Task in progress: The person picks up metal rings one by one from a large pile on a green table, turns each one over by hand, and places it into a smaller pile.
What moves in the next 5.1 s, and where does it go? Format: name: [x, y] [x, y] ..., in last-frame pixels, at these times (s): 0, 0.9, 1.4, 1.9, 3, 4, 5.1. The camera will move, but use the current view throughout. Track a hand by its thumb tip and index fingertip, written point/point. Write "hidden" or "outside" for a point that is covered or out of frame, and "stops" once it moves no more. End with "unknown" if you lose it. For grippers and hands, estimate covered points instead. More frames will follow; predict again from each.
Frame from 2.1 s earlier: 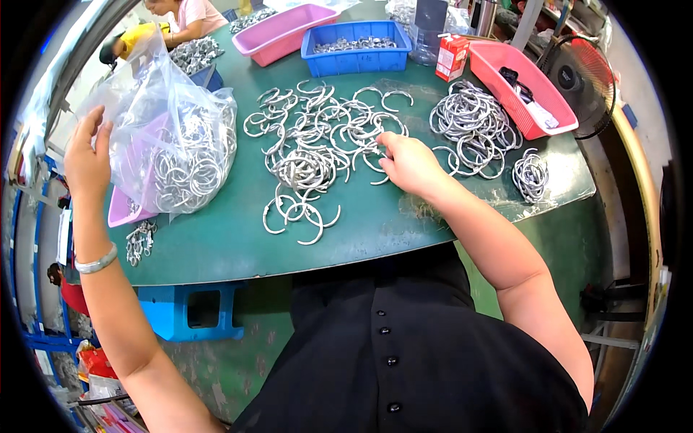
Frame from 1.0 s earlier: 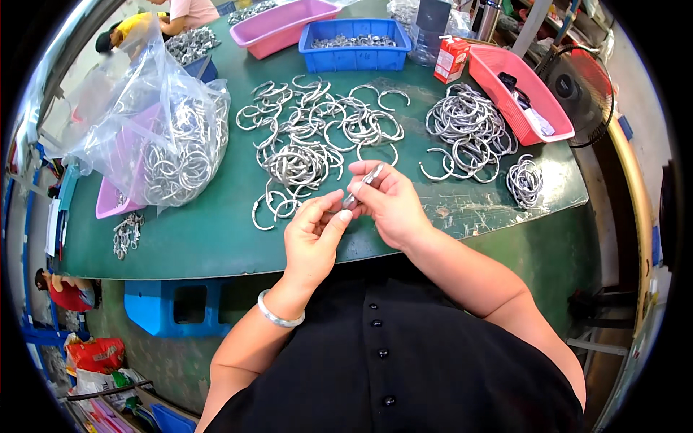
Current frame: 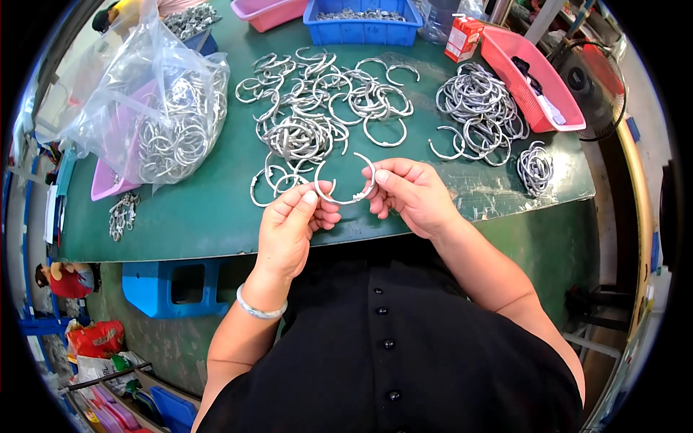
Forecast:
silver open metal ring: [344, 179] [341, 184] [341, 186] [342, 187] [339, 196] [336, 204] [353, 200]
left hand: [312, 192]/[327, 185] [311, 191]/[321, 190] [315, 195]/[323, 194] [317, 197]/[324, 194] [313, 197]/[324, 191] [306, 198]/[314, 183] [342, 217]/[340, 210]
right hand: [382, 172]/[367, 174] [374, 184]/[363, 187] [366, 195]/[360, 189] [370, 185]/[361, 189] [370, 203]/[361, 200] [373, 212]/[372, 206] [368, 208]/[364, 196]

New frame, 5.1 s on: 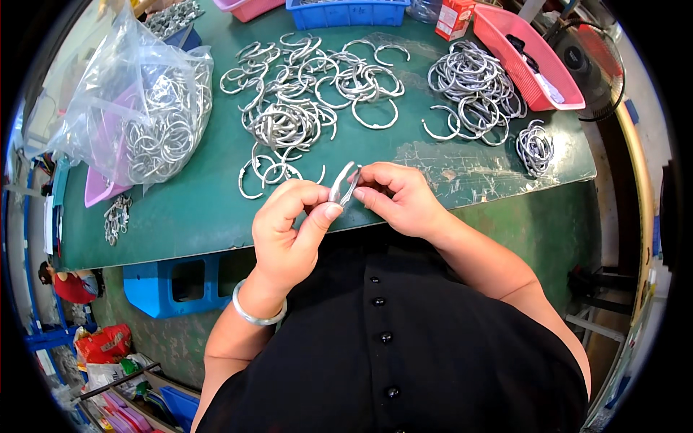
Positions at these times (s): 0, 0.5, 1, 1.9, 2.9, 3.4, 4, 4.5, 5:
silver open metal ring: [344, 186] [327, 175] [330, 175] [276, 198] [39, 97] hidden hidden hidden hidden
silver open metal ring: [280, 178] [280, 178] [280, 178] [280, 178] [280, 178] [280, 178] [316, 175] [348, 190] [348, 178]
left hand: [332, 205]/[329, 198] [295, 172]/[306, 179] [300, 173]/[311, 179] [295, 178]/[306, 180] unknown
right hand: [361, 195]/[357, 182] [361, 190]/[351, 182] [362, 191]/[353, 184] [366, 190]/[357, 182] [368, 191]/[358, 183] [366, 191]/[358, 183] [368, 181]/[359, 169] [375, 171]/[364, 166] [380, 166]/[371, 161]

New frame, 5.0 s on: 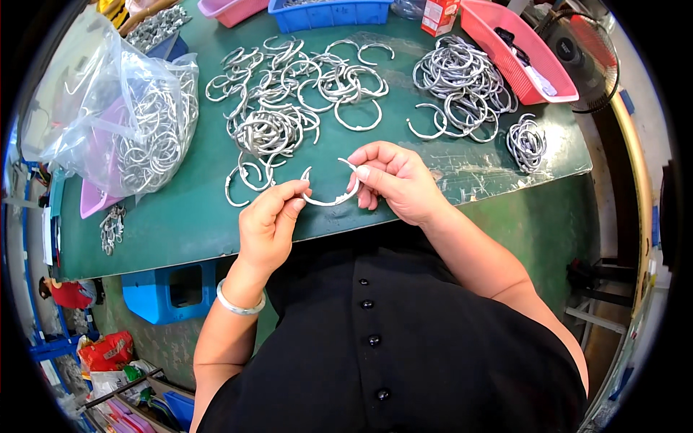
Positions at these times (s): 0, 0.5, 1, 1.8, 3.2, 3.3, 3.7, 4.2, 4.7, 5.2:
silver open metal ring: [330, 183] [330, 181] [328, 182] [324, 180] [322, 179] [323, 180] [327, 187] [334, 191] [317, 188] [289, 194]
left hand: [297, 199]/[304, 185] [300, 198]/[304, 177] [300, 198]/[295, 169] [296, 189]/[293, 166] [296, 188]/[290, 163] [298, 188]/[291, 164] [302, 199]/[298, 177] [306, 207]/[306, 193] [292, 189]/[298, 180] [289, 187]/[301, 182]
right hand: [361, 169]/[353, 164] [361, 170]/[353, 163] [361, 172]/[353, 162] [359, 174]/[349, 168] [352, 192]/[347, 164] stops

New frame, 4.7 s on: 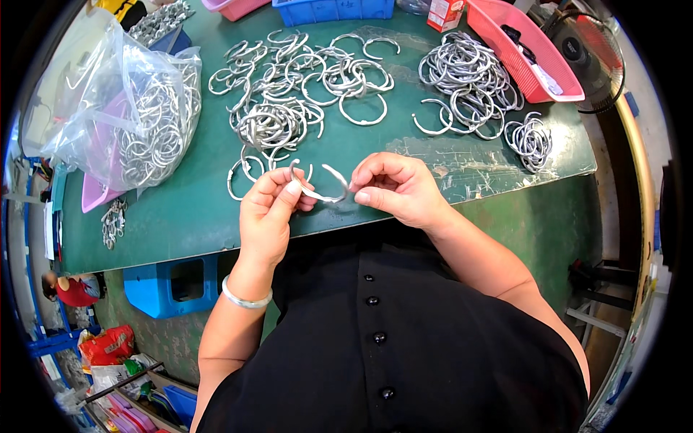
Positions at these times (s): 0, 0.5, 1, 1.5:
silver open metal ring: [321, 183] [292, 188] [267, 198] [257, 200]
left hand: [295, 183]/[301, 174] [292, 181]/[304, 176] [290, 187]/[304, 177] [279, 189]/[293, 180]
right hand: [361, 197]/[360, 185] [360, 187]/[357, 185] [361, 184]/[357, 185] [364, 182]/[360, 184]

